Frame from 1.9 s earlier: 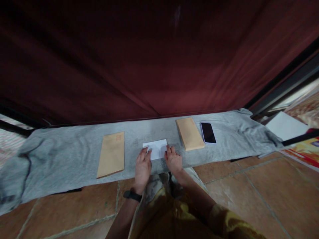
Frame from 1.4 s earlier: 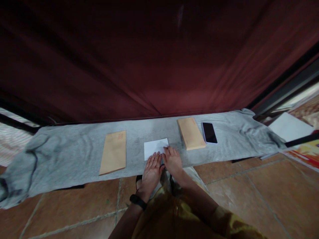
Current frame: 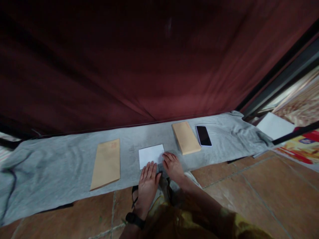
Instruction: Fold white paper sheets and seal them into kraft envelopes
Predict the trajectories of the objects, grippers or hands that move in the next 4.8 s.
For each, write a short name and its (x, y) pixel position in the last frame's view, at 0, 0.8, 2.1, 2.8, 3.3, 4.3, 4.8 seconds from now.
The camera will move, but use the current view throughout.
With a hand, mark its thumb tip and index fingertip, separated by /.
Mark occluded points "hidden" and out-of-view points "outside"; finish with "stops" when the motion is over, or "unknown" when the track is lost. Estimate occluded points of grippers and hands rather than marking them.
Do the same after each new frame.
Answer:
left hand: (159, 175)/(157, 164) (158, 174)/(156, 163) (146, 157)/(144, 158) (145, 162)/(141, 160) (154, 175)/(153, 166) (152, 175)/(150, 166) (151, 176)/(150, 168)
right hand: (164, 162)/(161, 156) (161, 148)/(161, 150) (167, 151)/(166, 146) (155, 173)/(153, 164) (157, 173)/(154, 164) (157, 170)/(154, 163) (143, 163)/(140, 159)

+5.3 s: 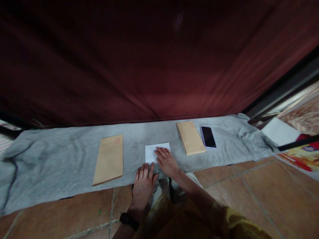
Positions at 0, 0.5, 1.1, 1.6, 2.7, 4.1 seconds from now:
left hand: (155, 174)/(153, 164) (156, 175)/(151, 164) (156, 176)/(152, 164) (156, 175)/(152, 165) (150, 159)/(148, 153) (158, 159)/(158, 149)
right hand: (157, 159)/(154, 152) (169, 159)/(164, 152) (165, 171)/(161, 163) (170, 170)/(166, 163) (172, 152)/(170, 150) (162, 160)/(160, 152)

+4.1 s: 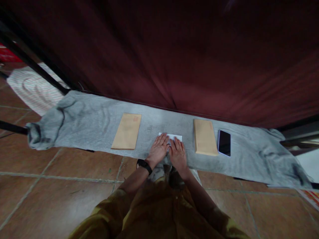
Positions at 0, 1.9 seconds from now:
kraft envelope: (127, 131) (135, 124)
left hand: (167, 146)/(169, 138) (146, 135)/(142, 132)

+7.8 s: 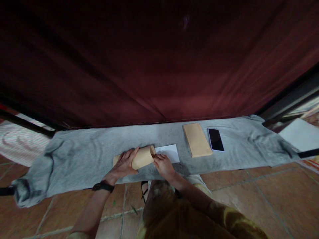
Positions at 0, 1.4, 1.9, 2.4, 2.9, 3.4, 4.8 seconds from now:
folded white paper sheet: (167, 153) (166, 156) (166, 155) (178, 161) (177, 162) (171, 162) (169, 158)
kraft envelope: (135, 159) (132, 160) (132, 160) (140, 160) (146, 161) (147, 161) (149, 160)
left hand: (135, 171)/(138, 148) (137, 169)/(138, 148) (137, 169)/(137, 148) (143, 169)/(145, 148) (150, 171)/(153, 150) (150, 171)/(154, 151) (152, 172)/(157, 150)
right hand: (153, 163)/(152, 162) (174, 154)/(178, 150) (175, 154)/(175, 153) (187, 160)/(185, 157) (184, 161)/(181, 157) (176, 161)/(172, 158) (169, 159)/(168, 159)

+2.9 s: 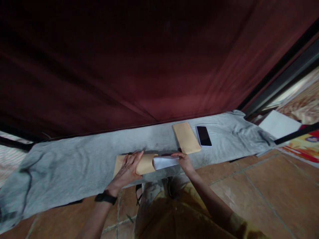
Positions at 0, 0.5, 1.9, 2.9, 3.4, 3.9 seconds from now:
folded white paper sheet: (166, 162) (160, 163) (158, 159) (157, 159) (154, 163) hidden
kraft envelope: (136, 165) (137, 164) (140, 163) (148, 148) stops
left hand: (141, 174)/(142, 153) (142, 174)/(144, 153) (143, 175)/(146, 152) (148, 166)/(144, 153) (149, 167)/(147, 157) (148, 169)/(148, 160)
right hand: (175, 160)/(171, 157) (167, 161)/(163, 159) (160, 160)/(159, 160) (159, 154)/(162, 157) unknown

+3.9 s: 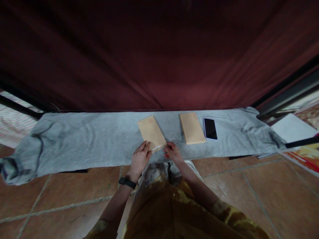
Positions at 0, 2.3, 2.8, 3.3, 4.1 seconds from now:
left hand: (150, 151)/(151, 143) (155, 148)/(147, 136) (153, 149)/(148, 138) (154, 152)/(149, 141) (153, 150)/(151, 144)
right hand: (165, 147)/(165, 146) (165, 143)/(165, 137) (163, 147)/(163, 138) (164, 149)/(163, 141) (168, 150)/(164, 144)

